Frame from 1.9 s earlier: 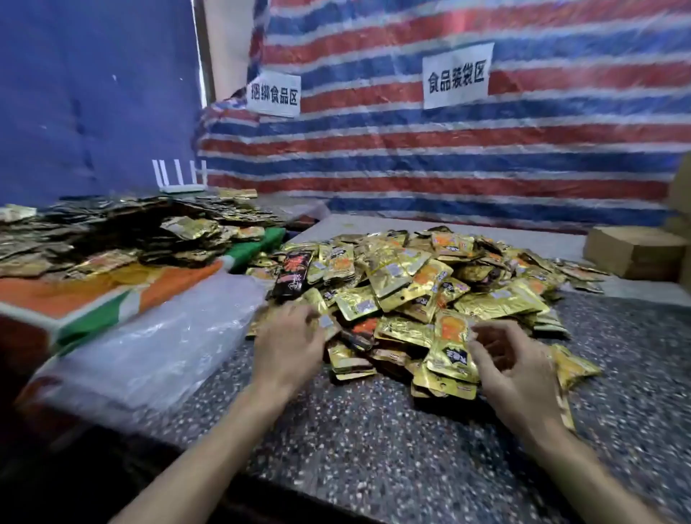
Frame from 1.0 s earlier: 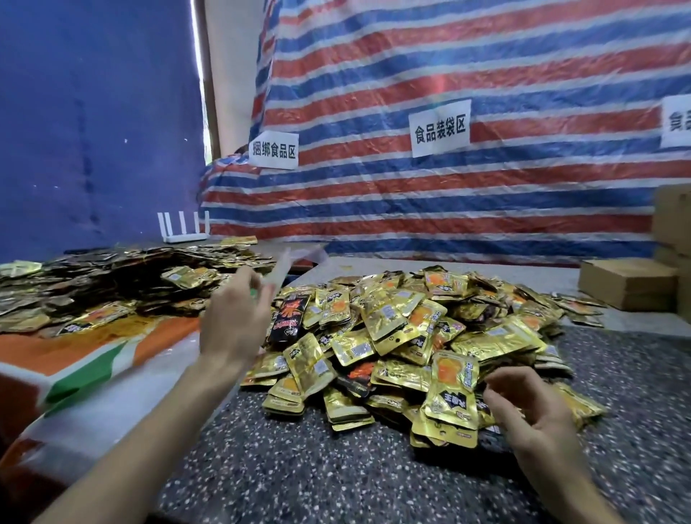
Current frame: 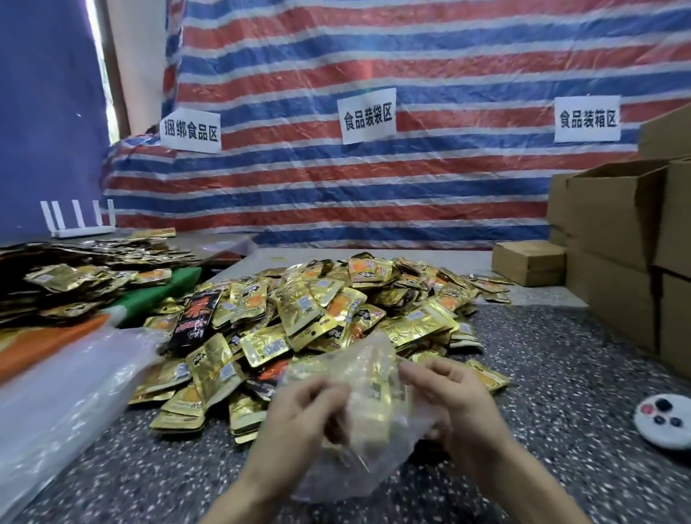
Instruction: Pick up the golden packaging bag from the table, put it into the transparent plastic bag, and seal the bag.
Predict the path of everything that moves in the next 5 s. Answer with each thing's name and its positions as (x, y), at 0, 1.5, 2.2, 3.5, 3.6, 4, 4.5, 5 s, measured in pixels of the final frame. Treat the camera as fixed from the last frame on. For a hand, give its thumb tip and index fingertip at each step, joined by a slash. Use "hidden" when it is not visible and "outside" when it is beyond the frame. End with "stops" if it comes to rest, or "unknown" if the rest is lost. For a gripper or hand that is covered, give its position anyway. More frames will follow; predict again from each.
transparent zip bag: (356, 421) (400, 407) (397, 408) (368, 403) (397, 399) (446, 410) (387, 378) (397, 381)
golden snack packet bundle: hidden hidden (313, 257) (354, 383) (375, 384) (404, 401) (366, 431) (372, 421)
left hand: (353, 390)/(347, 418) (391, 401)/(365, 363) (295, 253)/(290, 223) (371, 358)/(363, 315) (392, 345)/(384, 302) (355, 377)/(357, 365) (376, 292)/(375, 289) (321, 339)/(320, 292)
right hand: (388, 380)/(408, 384) (447, 370)/(445, 373) (451, 361)/(440, 362) (405, 340)/(408, 339) (416, 334)/(416, 328) (440, 341)/(432, 339) (447, 339)/(440, 332) (446, 341)/(439, 325)

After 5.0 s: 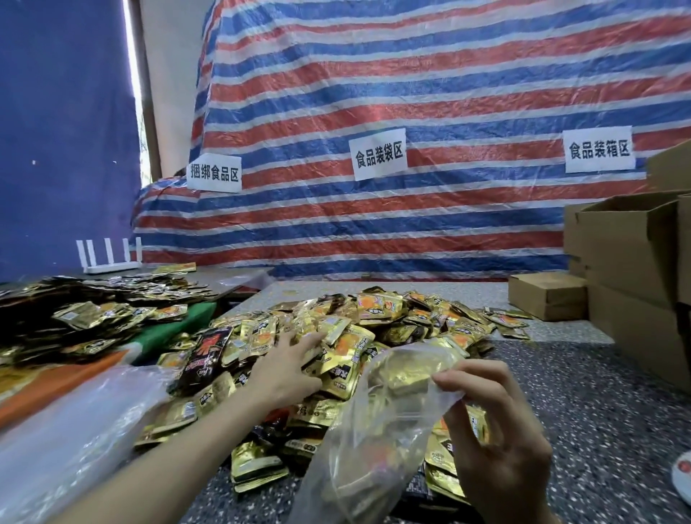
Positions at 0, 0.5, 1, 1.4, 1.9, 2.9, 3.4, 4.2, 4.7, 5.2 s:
transparent zip bag: (373, 443) (370, 453) (350, 476) (373, 487) (333, 463) (327, 465) (349, 458) (336, 479) (333, 483) (342, 472)
golden snack packet bundle: (365, 478) (358, 498) (350, 501) (368, 514) (344, 509) outside outside outside (329, 522) (340, 522)
golden snack packet bundle: (306, 340) (294, 289) (335, 326) (353, 337) (336, 352) (298, 480) (312, 477) (305, 474) (297, 475) (307, 478)
left hand: (327, 379)/(327, 331) (260, 272)/(271, 265) (319, 247)/(330, 254) (341, 269)/(345, 283) (366, 282)/(367, 272) (273, 367)/(282, 361) (276, 367)/(277, 371) (292, 356)/(291, 360) (293, 360)/(295, 354) (296, 359)/(296, 363)
right hand: (445, 389)/(436, 373) (432, 394)/(420, 382) (429, 388)/(418, 379) (434, 392)/(422, 390) (398, 372)/(396, 372) (411, 406)/(414, 392) (436, 390)/(435, 353) (275, 345)/(283, 323) (283, 354)/(292, 354) (310, 354)/(327, 359)

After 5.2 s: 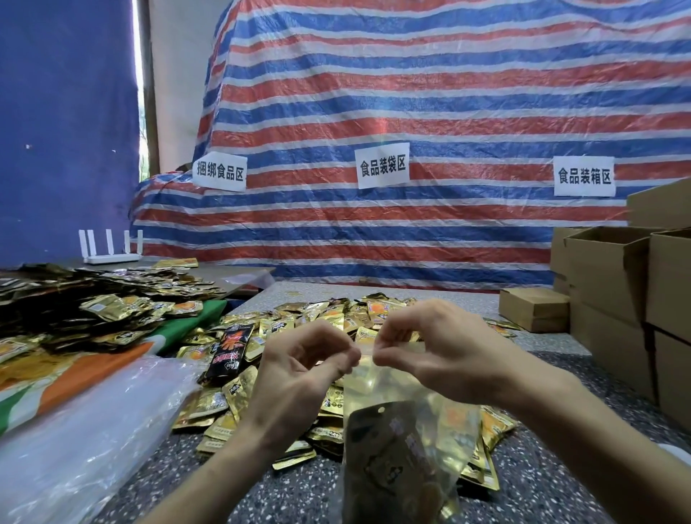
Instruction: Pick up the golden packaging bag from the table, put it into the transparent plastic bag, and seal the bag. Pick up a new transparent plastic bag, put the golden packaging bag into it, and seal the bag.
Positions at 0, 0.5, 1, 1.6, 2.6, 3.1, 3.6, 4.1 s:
transparent zip bag: (405, 438) (422, 437) (421, 442) (436, 440) (581, 362) (531, 389) (531, 389) hidden
golden snack packet bundle: (402, 473) (414, 481) (416, 487) (429, 486) (573, 357) (530, 381) (530, 381) hidden
golden snack packet bundle: (375, 443) (391, 450) (387, 455) (399, 451) (555, 352) (515, 376) (515, 376) hidden
transparent zip bag: hidden hidden hidden hidden hidden (138, 428) (58, 447) (116, 438)
left hand: (356, 356)/(357, 359) (390, 350)/(387, 354) (372, 344)/(374, 367) (384, 335)/(389, 356) (482, 374)/(486, 368) (341, 388)/(347, 389) (170, 410)/(136, 436) (126, 383)/(119, 408)
right hand: (367, 352)/(377, 357) (417, 354)/(421, 361) (450, 362)/(454, 369) (500, 376)/(515, 386) (544, 352)/(550, 367) (440, 356)/(439, 383) (433, 374)/(426, 390) (427, 382)/(425, 402)

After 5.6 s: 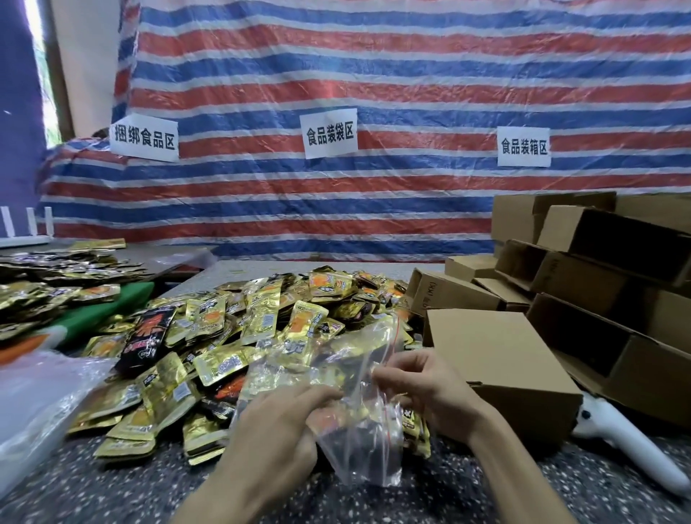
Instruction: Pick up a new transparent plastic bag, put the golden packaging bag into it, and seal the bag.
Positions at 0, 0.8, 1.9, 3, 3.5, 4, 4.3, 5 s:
transparent zip bag: (335, 405) (311, 412) (394, 456) (288, 490) (279, 444) (337, 473) (346, 474) (338, 520)
golden snack packet bundle: (301, 330) (301, 330) (293, 307) (349, 338) (321, 385) (379, 500) (382, 501) (381, 509)
golden snack packet bundle: (273, 390) (273, 390) (273, 390) (273, 390) (273, 390) (305, 383) (301, 369) (328, 286)
left hand: (326, 412)/(356, 382) (334, 340)/(340, 372) (285, 326)/(278, 318) (374, 281)/(345, 282) (362, 322)/(336, 272) (282, 396)/(301, 369) (281, 376)/(289, 365) (357, 254)/(333, 253)
right hand: (369, 378)/(371, 389) (384, 357)/(377, 318) (457, 376)/(440, 380) (382, 360)/(350, 372) (379, 331)/(363, 332) (393, 331)/(390, 334) (410, 348)/(407, 351) (401, 356)/(397, 362)

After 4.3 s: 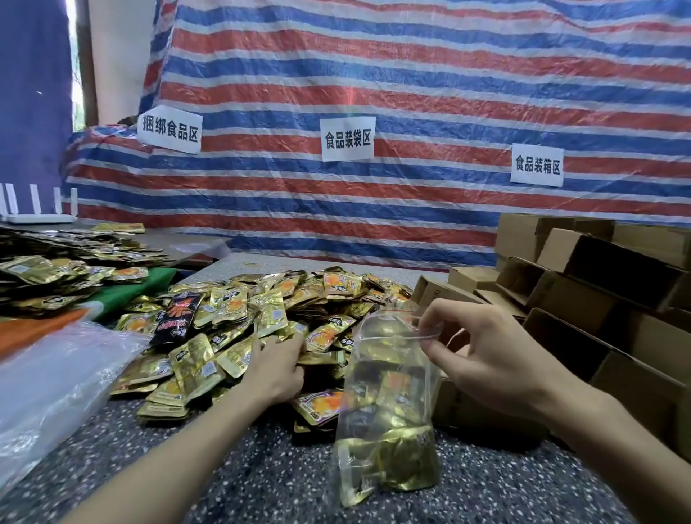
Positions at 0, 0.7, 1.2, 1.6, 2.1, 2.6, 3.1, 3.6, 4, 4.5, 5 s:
transparent zip bag: (387, 408) (384, 424) (389, 422) (406, 428) (371, 380) (374, 396) (377, 399) (369, 422) (360, 413) (341, 428) (343, 434)
golden snack packet bundle: (389, 462) (390, 470) (394, 477) (423, 503) (359, 443) (368, 464) (369, 467) (363, 502) (334, 482) (332, 502) (335, 501)
golden snack packet bundle: (315, 358) (364, 285) (389, 367) (401, 409) (395, 378) (403, 398) (392, 401) (376, 430) (371, 424) (349, 435) (355, 435)
left hand: (298, 362)/(305, 353) (387, 262)/(364, 259) (429, 295)/(400, 316) (364, 331)/(357, 338) (367, 282)/(368, 288) (337, 299)/(334, 290) (326, 309)/(323, 314) (363, 318)/(360, 320) (350, 310)/(348, 312) (342, 323)/(338, 330) (344, 324)/(340, 333)
right hand: (420, 342)/(418, 344) (413, 348)/(411, 351) (418, 331)/(413, 331) (419, 329)/(414, 326) (441, 325)/(444, 331) (445, 346)/(448, 317) (451, 330)/(431, 321) (370, 320)/(369, 310) (359, 315)/(356, 315) (340, 331)/(345, 334) (342, 334)/(350, 338)

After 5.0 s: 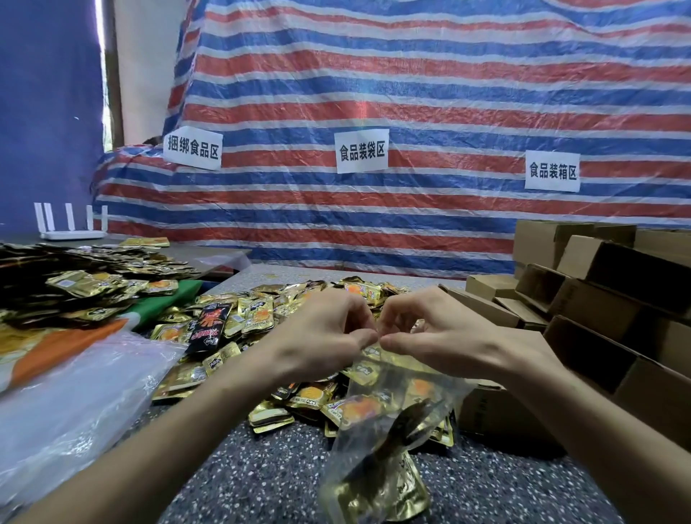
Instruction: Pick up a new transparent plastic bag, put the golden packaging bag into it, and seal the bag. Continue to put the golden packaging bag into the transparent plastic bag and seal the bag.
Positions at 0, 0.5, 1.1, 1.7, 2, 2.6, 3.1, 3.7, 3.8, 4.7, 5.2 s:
transparent zip bag: (389, 432) (390, 421) (413, 410) (418, 410) (482, 388) (527, 393) (518, 389) stops
golden snack packet bundle: (383, 494) (373, 484) (399, 478) (402, 476) (485, 457) (519, 452) (507, 442) (516, 440) (516, 440) hidden hidden
golden snack packet bundle: (397, 434) (404, 421) (428, 423) (426, 420) (471, 384) (514, 404) (499, 389) (513, 387) stops
transparent zip bag: hidden hidden hidden hidden (219, 360) (219, 360) (219, 360) (36, 412) (31, 419) (343, 357) (400, 395)
left hand: (377, 332)/(373, 341) (380, 307)/(382, 313) (374, 303)/(376, 309) (359, 305)/(359, 312) (398, 285)/(397, 291) (467, 345)/(474, 344) (434, 348)/(431, 343) (145, 384)/(120, 395) (110, 401)/(108, 406) (342, 379)/(343, 375) (388, 416)/(380, 405)
right hand: (377, 341)/(383, 345) (388, 321)/(393, 325) (458, 346)/(459, 349) (480, 351)/(487, 360) (528, 291)/(533, 300) (502, 411)/(519, 373) (490, 393)/(500, 356) (384, 375)/(385, 356) (378, 378)/(377, 360) (401, 332)/(381, 352) (402, 397)/(418, 400)

